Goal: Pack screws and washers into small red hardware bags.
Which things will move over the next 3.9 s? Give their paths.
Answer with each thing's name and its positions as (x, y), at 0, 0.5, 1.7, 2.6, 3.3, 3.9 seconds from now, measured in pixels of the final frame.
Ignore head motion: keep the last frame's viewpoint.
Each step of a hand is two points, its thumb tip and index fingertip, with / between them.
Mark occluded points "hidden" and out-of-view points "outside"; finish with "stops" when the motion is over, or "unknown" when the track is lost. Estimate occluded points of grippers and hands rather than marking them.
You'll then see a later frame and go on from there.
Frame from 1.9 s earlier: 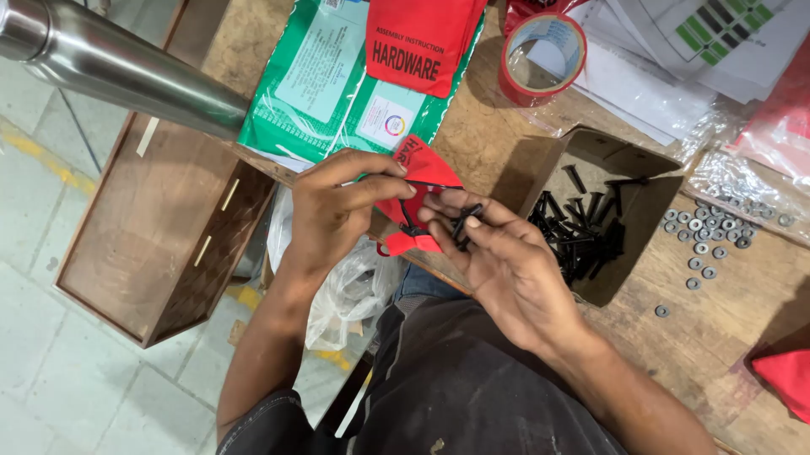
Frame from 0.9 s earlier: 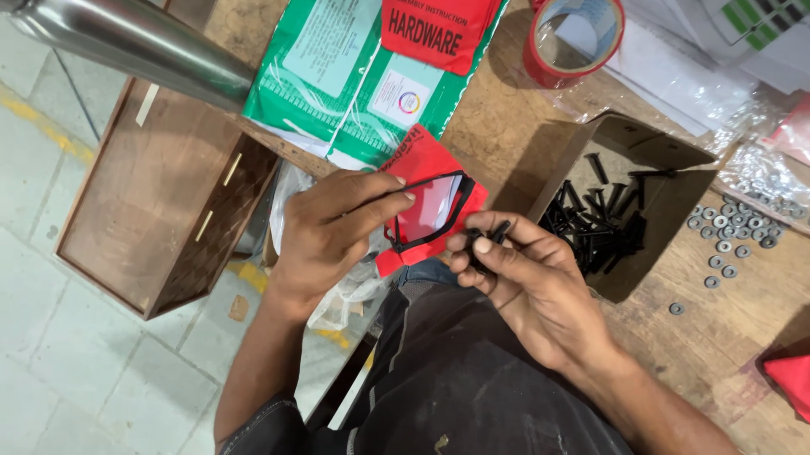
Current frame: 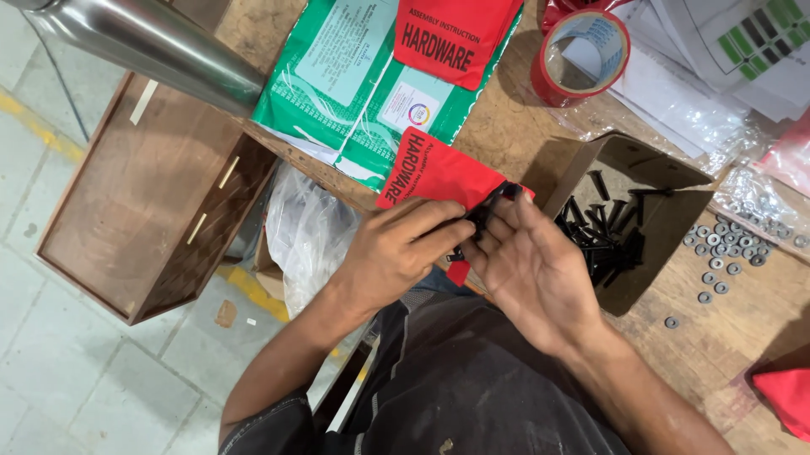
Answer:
red hardware bag: (443, 187) (456, 190) outside outside stops
left hand: (447, 243)/(469, 223) (424, 219)/(447, 201) (735, 379)/(786, 384) (559, 247)/(575, 234) (536, 258)/(553, 246) (593, 214)/(641, 218)
right hand: (529, 191)/(467, 191) (535, 192)/(466, 184) outside (639, 272)/(654, 231) (591, 241)/(579, 225) (624, 270)/(623, 219)

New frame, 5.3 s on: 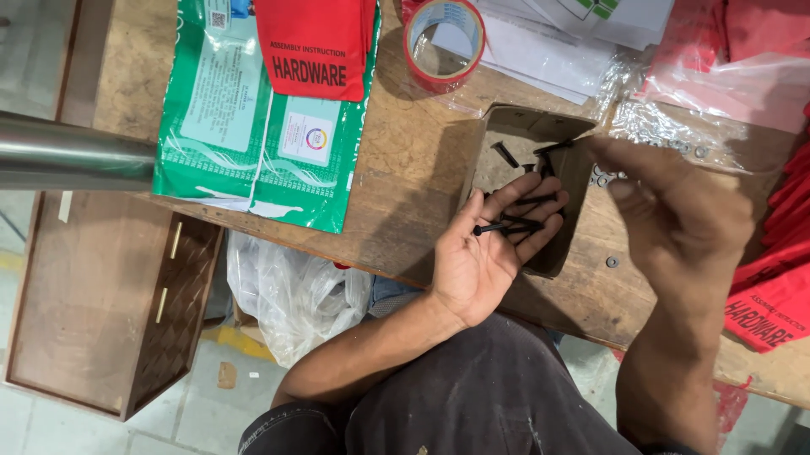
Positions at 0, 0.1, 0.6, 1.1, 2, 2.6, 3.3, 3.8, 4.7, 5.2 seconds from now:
red hardware bag: (310, 44) (310, 44) (310, 44) (310, 44) (310, 44) (331, 24) (371, 62) (469, 175) (472, 174) (465, 160)
handful of black screws: (513, 220) (512, 219) (514, 220) (514, 219) (446, 208) (467, 205) (501, 243) (601, 238) (553, 218) (529, 196)
left hand: (474, 186)/(537, 176) (475, 187)/(537, 177) (476, 189)/(539, 175) (475, 190)/(538, 180) (464, 193)/(470, 180) (314, 6)/outside (329, 86)/(363, 61) (496, 240)/(507, 228) (508, 203)/(512, 172) (508, 200)/(507, 162)
right hand: (620, 174)/(615, 146) (595, 200)/(578, 195) (574, 253)/(526, 225) (558, 236)/(519, 224) (475, 171)/(438, 162) (505, 163)/(447, 165) (541, 204)/(482, 211) (686, 211)/(577, 193) (623, 194)/(546, 186) (586, 156)/(523, 174)

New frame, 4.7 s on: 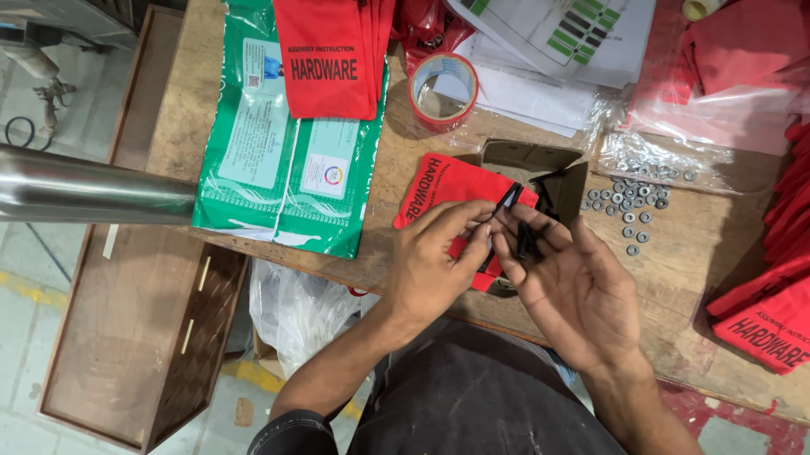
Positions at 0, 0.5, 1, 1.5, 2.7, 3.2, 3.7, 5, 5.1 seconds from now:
red hardware bag: (456, 205) (448, 193) (459, 204) (573, 281) (754, 320) stops
red hardware bag: (321, 57) (321, 57) (321, 57) (321, 57) (321, 57) (321, 57) (311, 30) (517, 236) (517, 236)
small cardboard box of black screws: (532, 209) (532, 209) (532, 209) (532, 209) (384, 196) (333, 193) stops
handful of black screws: (526, 241) (504, 222) hidden hidden hidden hidden hidden hidden hidden
left hand: (486, 228)/(487, 201) (487, 226)/(484, 194) (441, 207)/(432, 173) (560, 311)/(551, 280) (338, 209)/(330, 199) (306, 108)/(298, 71) (276, 7)/outside (351, 257)/(356, 189) (352, 256)/(355, 201)
right hand: (585, 219)/(519, 214) (550, 187)/(498, 203) (543, 203)/(466, 206) (518, 312)/(539, 248) unknown

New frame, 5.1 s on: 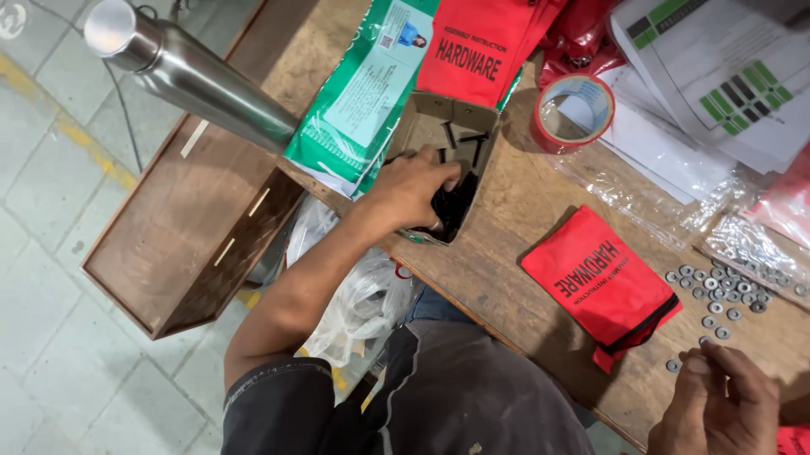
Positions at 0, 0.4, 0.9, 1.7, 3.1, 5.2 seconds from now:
handful of black screws: hidden hidden hidden (582, 251) (597, 267) hidden
left hand: (431, 229)/(454, 177) (454, 214)/(469, 170) (491, 169)/(489, 158) (569, 225)/(593, 234) (582, 228)/(638, 243) (658, 229)/(642, 226)
right hand: (705, 365)/(722, 359) (648, 232)/(652, 230) (499, 141)/(498, 139) (656, 318)/(666, 308) (635, 330)/(611, 293) unknown

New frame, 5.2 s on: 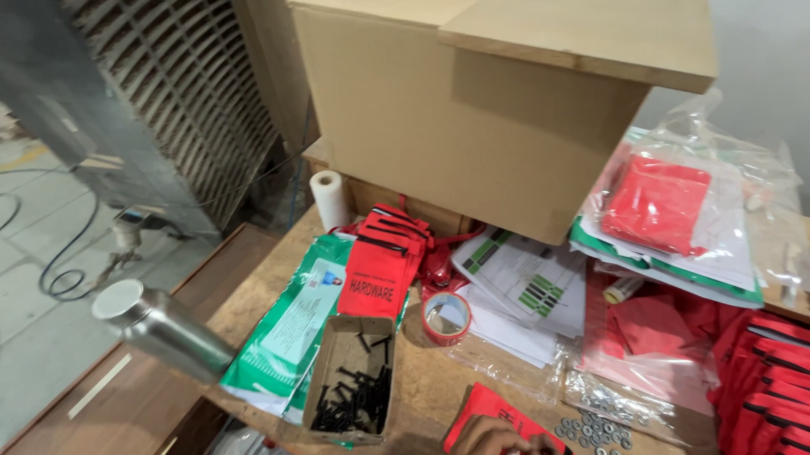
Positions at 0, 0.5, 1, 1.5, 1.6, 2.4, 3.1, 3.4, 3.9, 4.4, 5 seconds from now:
red hardware bag: (500, 420) (500, 420) (487, 416) (528, 402) (532, 401) (557, 382) (554, 382) (553, 387) (560, 407) outside outside
left hand: (527, 442)/(516, 442) outside outside outside outside outside/(524, 454) outside/(522, 452) outside/(521, 454) (506, 432)/(504, 425) outside outside

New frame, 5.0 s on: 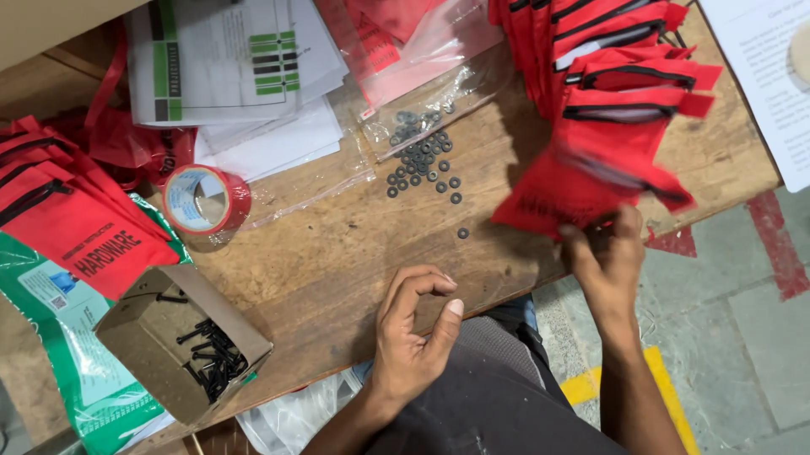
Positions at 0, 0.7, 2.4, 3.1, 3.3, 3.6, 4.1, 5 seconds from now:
red hardware bag: (585, 190) (584, 158) hidden (543, 141) stops
handful of black screws: hidden hidden hidden hidden hidden hidden (355, 312) (376, 294)
left hand: (457, 303)/(449, 288) (444, 291)/(439, 273) (259, 346)/(230, 331) (271, 365)/(231, 330) (248, 362)/(226, 344) (198, 374)/(193, 363) (332, 311)/(335, 293) (337, 292)/(374, 272)
right hand: (575, 223)/(604, 209) (522, 223)/(581, 206) (410, 274)/(406, 262) (420, 271)/(417, 263) (428, 261)/(426, 256) (422, 264)/(420, 258) (410, 293)/(402, 270) (381, 273)/(369, 270)

